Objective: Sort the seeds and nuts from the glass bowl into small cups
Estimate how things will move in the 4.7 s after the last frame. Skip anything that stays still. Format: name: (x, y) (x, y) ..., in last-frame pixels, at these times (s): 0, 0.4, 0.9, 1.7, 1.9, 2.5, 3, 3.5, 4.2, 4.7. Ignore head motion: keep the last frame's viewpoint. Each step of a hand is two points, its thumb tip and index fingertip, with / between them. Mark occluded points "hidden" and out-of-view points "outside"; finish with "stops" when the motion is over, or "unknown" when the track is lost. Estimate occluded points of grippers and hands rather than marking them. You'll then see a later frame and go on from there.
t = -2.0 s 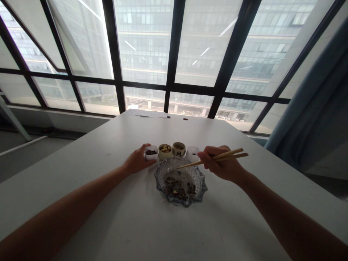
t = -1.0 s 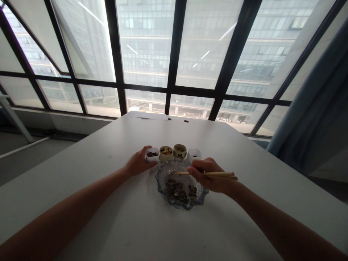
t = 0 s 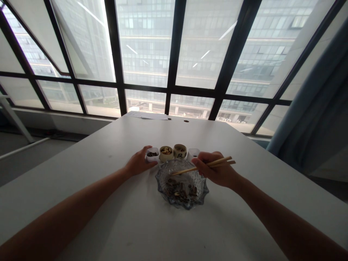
pair of wooden chopsticks: (203, 167) (209, 166) (212, 168) (213, 169) (214, 169) (210, 163) (204, 164) (201, 173) (194, 172) (192, 167)
small white plastic cup of dark seeds: (152, 154) (153, 155) (152, 155) (152, 155) (152, 155) (153, 155) (154, 155) (153, 155) (148, 160) (148, 161)
left hand: (156, 162)/(152, 148) (156, 163)/(152, 148) (156, 163)/(152, 148) (156, 163)/(152, 147) (156, 163)/(152, 147) (156, 163)/(152, 147) (156, 163)/(153, 147) (155, 163)/(152, 147) (151, 168)/(145, 152) (151, 169)/(145, 153)
right hand: (192, 161)/(201, 172) (196, 161)/(207, 174) (199, 164)/(210, 176) (199, 168)/(212, 178) (198, 170)/(209, 177) (199, 160)/(208, 169) (192, 158)/(201, 169) (185, 172)/(199, 181) (179, 167)/(193, 174) (177, 165)/(188, 172)

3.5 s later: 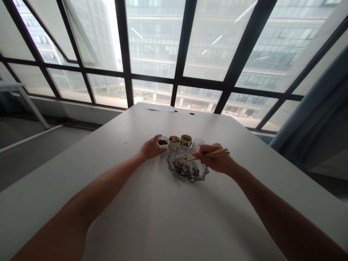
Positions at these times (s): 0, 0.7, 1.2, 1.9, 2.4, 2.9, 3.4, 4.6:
pair of wooden chopsticks: (204, 156) (199, 155) (198, 152) (198, 155) (201, 154) (201, 153) stops
small white plastic cup of dark seeds: (163, 143) (159, 147) stops
left hand: (164, 149)/(161, 136) (162, 154)/(156, 140) (162, 154)/(156, 141) (162, 155)/(156, 141) (161, 155)/(156, 141) stops
right hand: (192, 154)/(203, 162) (188, 151)/(198, 157) (186, 149)/(194, 155) (185, 153)/(195, 158) (190, 148)/(199, 154) (189, 149)/(196, 155) (191, 149)/(197, 154) (192, 147)/(194, 154)

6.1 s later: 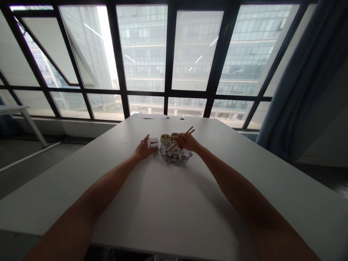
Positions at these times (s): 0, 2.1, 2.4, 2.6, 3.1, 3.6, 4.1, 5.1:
pair of wooden chopsticks: (181, 140) (205, 126) (191, 135) (189, 135) (188, 137) (201, 127) (201, 126) (194, 133)
small dark seed: hidden hidden hidden hidden (179, 155) (183, 134) (185, 132) hidden
left hand: (156, 148)/(150, 136) (163, 151)/(165, 149) stops
right hand: (173, 137)/(178, 143) (201, 118)/(199, 129) (182, 131)/(188, 139) (179, 135)/(186, 141) (177, 136)/(186, 142) (195, 121)/(196, 129) (195, 121)/(196, 129) unknown

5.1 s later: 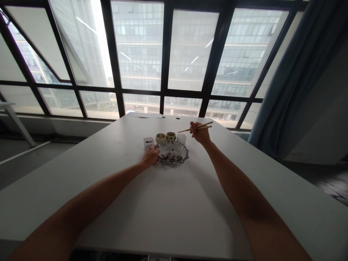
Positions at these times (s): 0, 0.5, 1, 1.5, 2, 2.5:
pair of wooden chopsticks: (189, 132) (185, 136) (184, 136) (185, 136) (185, 136) (183, 138)

